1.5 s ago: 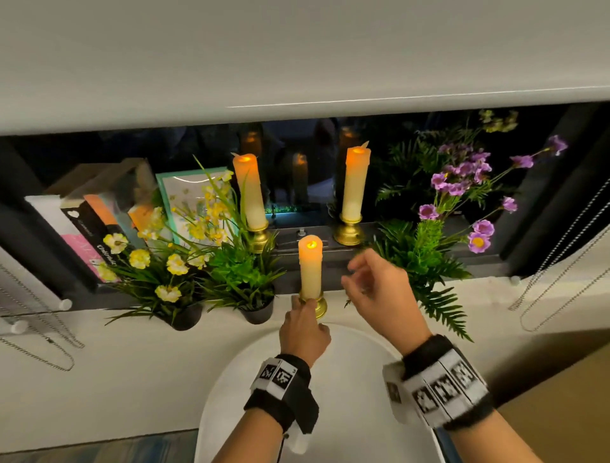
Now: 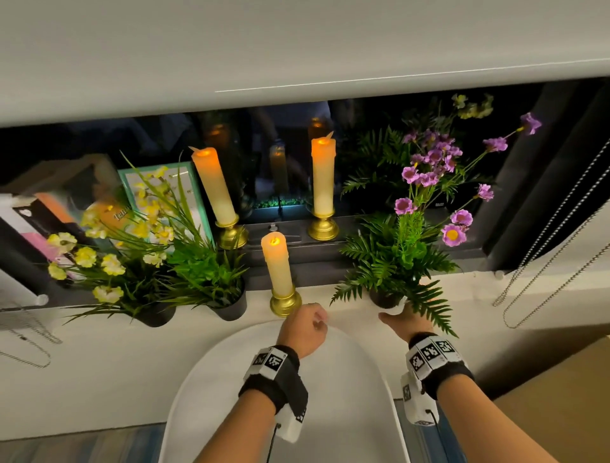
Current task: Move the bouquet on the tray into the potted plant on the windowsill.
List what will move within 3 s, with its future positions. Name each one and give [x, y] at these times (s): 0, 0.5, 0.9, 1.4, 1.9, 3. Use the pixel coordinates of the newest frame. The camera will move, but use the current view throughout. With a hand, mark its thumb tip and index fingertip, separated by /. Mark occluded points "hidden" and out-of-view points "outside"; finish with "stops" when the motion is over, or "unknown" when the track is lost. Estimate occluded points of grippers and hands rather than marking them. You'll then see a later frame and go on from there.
left hand: [326, 324]/[330, 316] [246, 324]/[241, 332] [197, 329]/[188, 332] [157, 312]/[127, 317] [158, 308]/[132, 300] [136, 336]/[120, 323]
right hand: [383, 311]/[405, 298] [296, 315]/[308, 291] [269, 284]/[287, 268] [276, 295]/[294, 278] [242, 332]/[255, 319] [214, 317]/[240, 301]

